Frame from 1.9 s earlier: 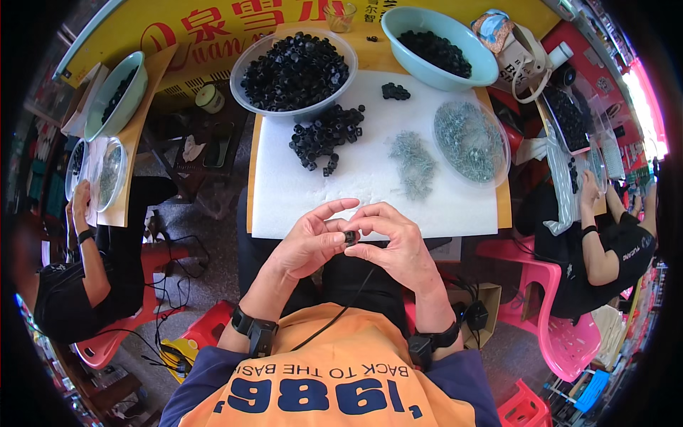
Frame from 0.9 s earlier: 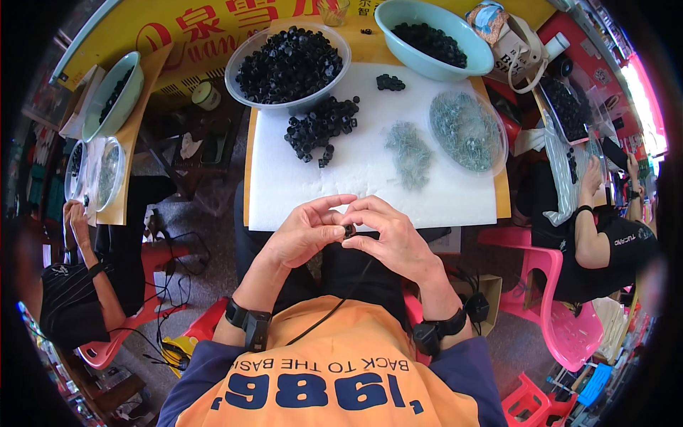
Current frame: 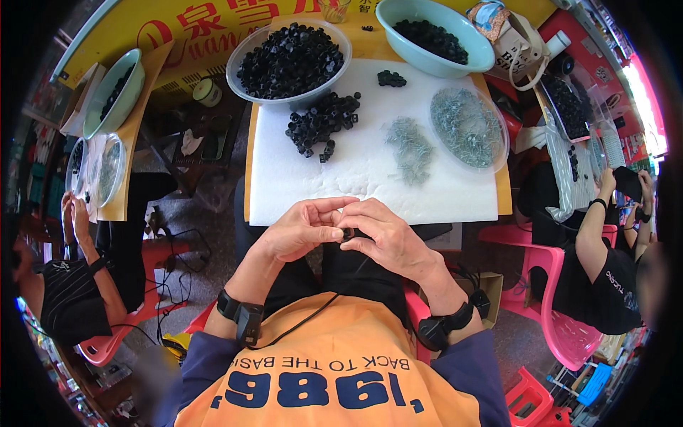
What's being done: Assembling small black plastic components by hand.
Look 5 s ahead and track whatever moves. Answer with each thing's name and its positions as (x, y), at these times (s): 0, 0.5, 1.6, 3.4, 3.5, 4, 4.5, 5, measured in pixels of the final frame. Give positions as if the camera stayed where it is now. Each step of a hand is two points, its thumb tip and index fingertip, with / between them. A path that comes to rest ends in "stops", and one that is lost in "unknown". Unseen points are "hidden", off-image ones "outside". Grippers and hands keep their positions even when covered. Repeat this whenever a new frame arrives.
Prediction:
black plastic socket assembly: (348, 233) (349, 231) (368, 164) hidden hidden hidden hidden hidden
small black plastic insert: hidden hidden hidden (408, 200) (413, 198) (406, 204) (370, 219) (358, 230)
left hand: (340, 233)/(352, 199) (342, 231)/(352, 200) (327, 190)/(336, 182) (372, 125)/(370, 123) (372, 126)/(370, 125) (371, 140)/(367, 141) (361, 220)/(362, 216) (345, 234)/(348, 230)
right hand: (346, 248)/(343, 224) (346, 245)/(341, 223) (368, 172)/(366, 160) (413, 201)/(408, 190) (419, 199)/(415, 189) (411, 207)/(408, 194) (375, 223)/(370, 207) (361, 232)/(355, 219)

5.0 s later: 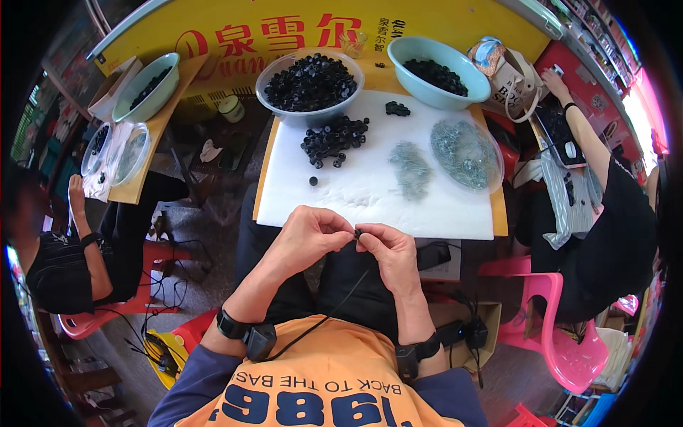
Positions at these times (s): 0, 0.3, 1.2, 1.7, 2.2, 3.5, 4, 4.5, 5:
small black plastic insert: (357, 233) (353, 234) (356, 237) (357, 235) (353, 240) (356, 244) (356, 246) (352, 247) hidden
black plastic socket housing: (313, 180) (313, 180) (313, 180) (313, 180) (342, 234) (346, 242) stops
left hand: (345, 234)/(348, 232) (343, 234)/(344, 232) (348, 231)/(352, 232) (313, 185)/(309, 173) (342, 239)/(346, 221) (334, 244)/(342, 230) unknown
right hand: (360, 235)/(356, 224) (355, 240)/(352, 227) (359, 240)/(359, 228) (358, 239)/(359, 228) (356, 246)/(353, 234) (359, 251)/(364, 238) stops

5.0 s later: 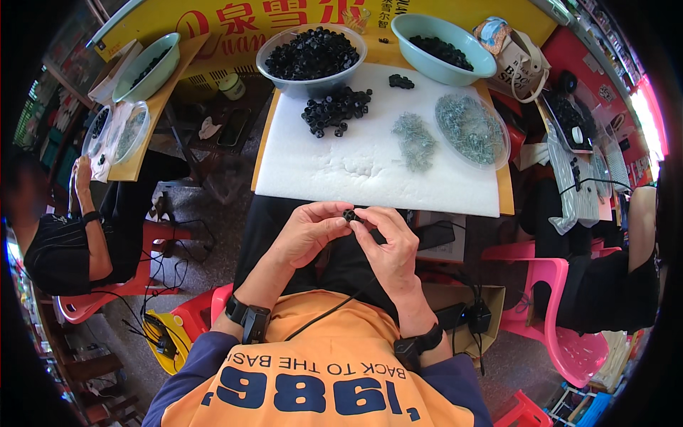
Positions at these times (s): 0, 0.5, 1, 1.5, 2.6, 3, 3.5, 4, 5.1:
black plastic socket housing: (349, 215) (348, 221) (345, 239) (339, 245) (336, 240) (340, 239) (345, 227) (374, 186) hidden
left hand: (339, 218)/(348, 204) (338, 219)/(349, 207) (337, 236)/(349, 204) (334, 243)/(349, 207) (333, 236)/(346, 202) (336, 236)/(348, 205) (342, 223)/(355, 201) (318, 185)/(322, 176) (342, 173)/(343, 170)
right hand: (357, 222)/(362, 210) (349, 231)/(358, 215) (340, 251)/(342, 228) (337, 255)/(338, 233) (332, 247)/(335, 227) (333, 239)/(336, 227) (343, 232)/(346, 217) (375, 196)/(369, 185) (391, 105)/(390, 102)

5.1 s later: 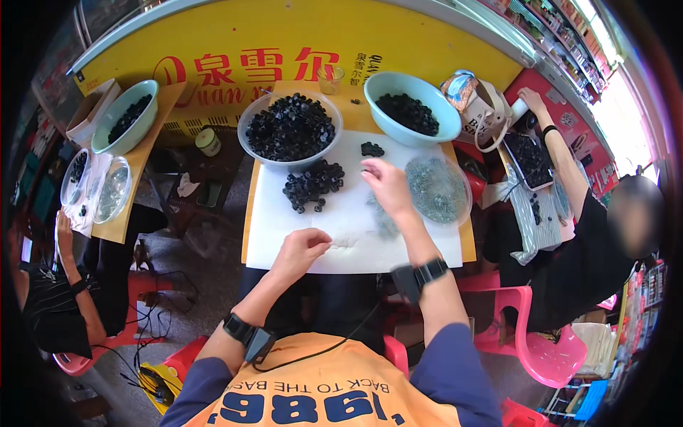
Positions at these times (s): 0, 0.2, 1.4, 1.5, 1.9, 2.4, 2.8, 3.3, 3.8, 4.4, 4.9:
small black plastic insert: hidden (416, 228) (363, 254) (362, 254) (358, 260) (350, 262) (363, 259) (364, 263) (356, 262) (347, 263) (342, 264)
left hand: (325, 243)/(325, 239) (363, 233)/(364, 228) (354, 251)/(355, 252) (357, 252)/(357, 253) (349, 252)/(351, 256) (341, 254)/(344, 258) (324, 226)/(322, 221) (322, 214)/(324, 211) (329, 255)/(337, 245) (322, 261)/(330, 252) (324, 264)/(333, 253)
right hand: (368, 176)/(367, 172) (415, 228)/(413, 220) (363, 260)/(363, 247) (362, 261)/(363, 249) (362, 263)/(365, 251) (354, 267)/(356, 253) (360, 265)/(362, 255) (361, 269)/(363, 257) (357, 269)/(357, 256) (348, 269)/(351, 257) (344, 269)/(348, 257)

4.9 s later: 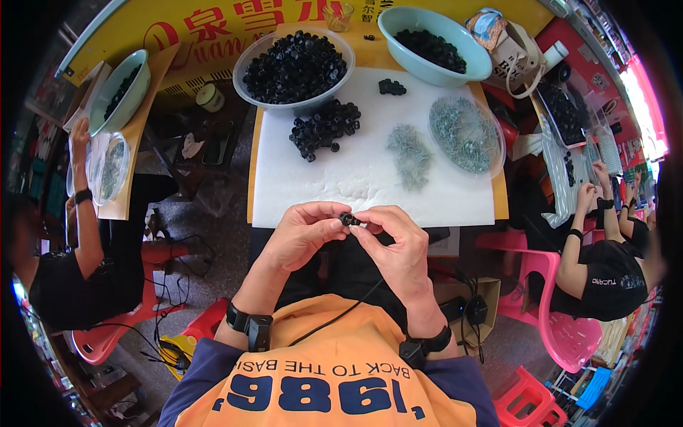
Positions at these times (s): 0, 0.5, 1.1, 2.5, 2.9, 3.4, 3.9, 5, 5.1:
black plastic socket housing: (346, 218) (348, 220) (350, 240) (354, 236) hidden hidden hidden hidden hidden
small black plastic insert: hidden hidden hidden hidden hidden hidden (419, 186) (422, 212) (419, 213)
left hand: (334, 221)/(345, 207) (336, 221)/(346, 208) (341, 237)/(351, 206) (345, 232)/(362, 207) (312, 187)/(318, 176) (302, 171)/(300, 157) (320, 176)/(323, 167) (379, 179)/(378, 174) (375, 178)/(374, 174)
right hand: (358, 227)/(361, 212) (353, 229)/(359, 215) (344, 253)/(347, 230) (349, 244)/(350, 226) (413, 99)/(402, 92) (323, 156)/(318, 143) (417, 188)/(415, 178) (426, 216)/(424, 203) (425, 216)/(423, 203)

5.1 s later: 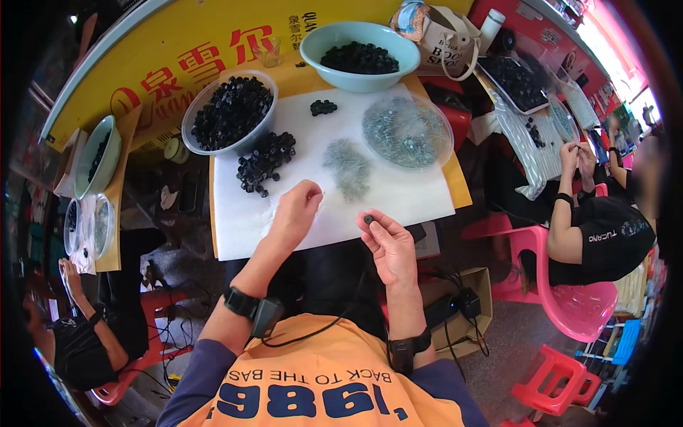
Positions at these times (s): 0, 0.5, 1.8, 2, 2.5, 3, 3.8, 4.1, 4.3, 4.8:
small black plastic insert: (368, 220) (320, 227) (303, 232) (301, 233) (303, 232) (288, 225) (296, 234) (295, 231) (301, 226) (311, 226)
left hand: (320, 196)/(320, 192) (301, 228)/(306, 228) (291, 233)/(292, 226) (287, 232)/(289, 226) (291, 236)/(292, 230) (276, 225)/(280, 221) (288, 232)/(292, 228) (284, 223)/(290, 221) (269, 196)/(268, 188) (276, 204)/(279, 197)
right hand: (374, 221)/(370, 209) (326, 229)/(319, 218) (312, 234)/(306, 223) (309, 235)/(303, 224) (310, 235)/(303, 223) (297, 236)/(297, 217) (299, 240)/(298, 228) (299, 237)/(299, 225) (304, 233)/(304, 222) (312, 232)/(313, 221)

